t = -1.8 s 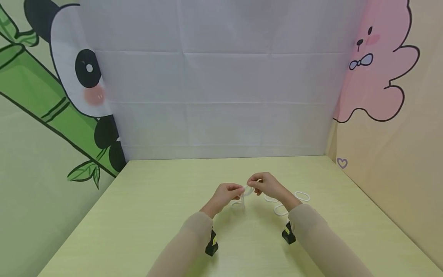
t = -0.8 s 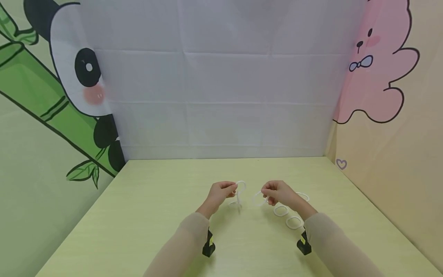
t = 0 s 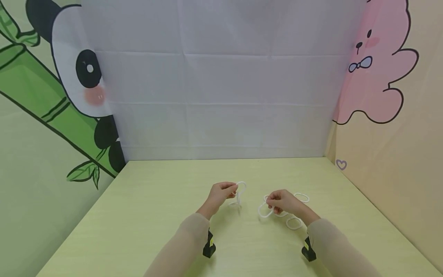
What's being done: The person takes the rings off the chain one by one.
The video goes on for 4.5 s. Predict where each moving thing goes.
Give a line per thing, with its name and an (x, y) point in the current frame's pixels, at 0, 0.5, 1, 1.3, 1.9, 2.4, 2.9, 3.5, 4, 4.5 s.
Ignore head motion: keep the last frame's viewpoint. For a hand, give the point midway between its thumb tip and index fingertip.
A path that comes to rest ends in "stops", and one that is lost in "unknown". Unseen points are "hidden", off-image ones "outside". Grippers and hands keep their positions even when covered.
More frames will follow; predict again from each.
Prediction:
white plastic ring: (265, 211) (265, 217) (266, 220) stops
right hand: (260, 202) (260, 209) (261, 212) (261, 214) (261, 215) (262, 211) (258, 194) (252, 184) (247, 180) (240, 181)

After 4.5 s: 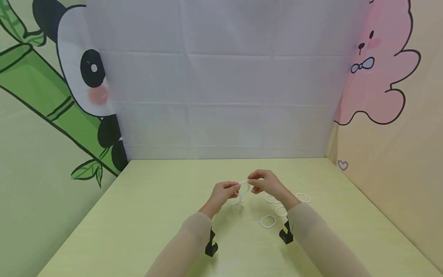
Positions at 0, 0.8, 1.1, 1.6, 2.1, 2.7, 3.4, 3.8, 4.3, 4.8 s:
white plastic ring: (240, 199) (240, 198) (239, 196) (239, 195) (240, 194) (242, 193) (242, 192) stops
right hand: (242, 180) (239, 183) (239, 182) (241, 181) (245, 180) (248, 181) (249, 183) (246, 187) (244, 190) (242, 190)

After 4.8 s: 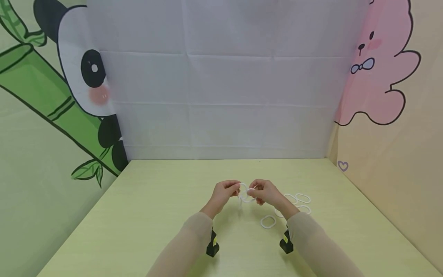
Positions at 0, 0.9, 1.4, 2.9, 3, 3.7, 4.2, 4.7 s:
white plastic ring: (248, 195) (249, 195) (248, 194) (251, 190) (252, 190) (256, 195) (258, 202) (258, 207)
right hand: (242, 191) (242, 191) (242, 191) (247, 186) (249, 186) (254, 192) (254, 196) (254, 201)

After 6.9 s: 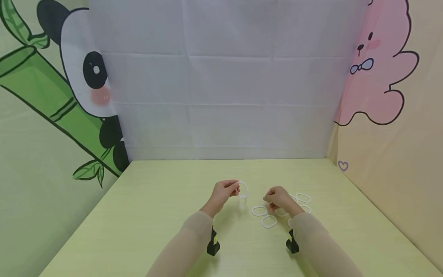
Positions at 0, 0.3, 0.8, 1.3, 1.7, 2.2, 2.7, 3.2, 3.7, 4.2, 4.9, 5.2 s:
white plastic ring: (242, 189) (243, 189) (242, 189) (242, 189) (242, 188) (243, 184) (245, 181) (249, 186) (250, 192) stops
white plastic ring: (243, 202) (243, 202) (243, 203) (243, 202) (244, 201) (242, 196) (241, 193) (241, 192) (243, 191) (244, 190) (243, 191) (242, 194)
right hand: (258, 199) (254, 195) (243, 194) (241, 192) (241, 191) (242, 187) (244, 184) (247, 183) (244, 187) (242, 191) (242, 192) (244, 188)

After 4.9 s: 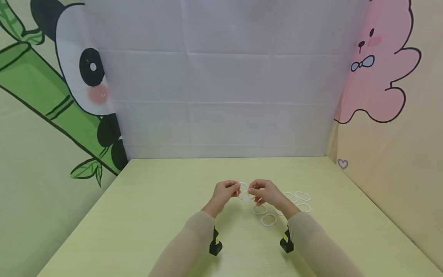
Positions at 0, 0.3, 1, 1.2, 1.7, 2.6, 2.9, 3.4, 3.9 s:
white plastic ring: (243, 189) (241, 193) (239, 200) (237, 203) (234, 208) (231, 211) stops
left hand: (233, 184) (232, 187) (231, 194) (229, 196) (226, 202) (223, 205) stops
right hand: (242, 190) (243, 187) (247, 184) (247, 184) (248, 184) (249, 185) (250, 186) (250, 188) (249, 190)

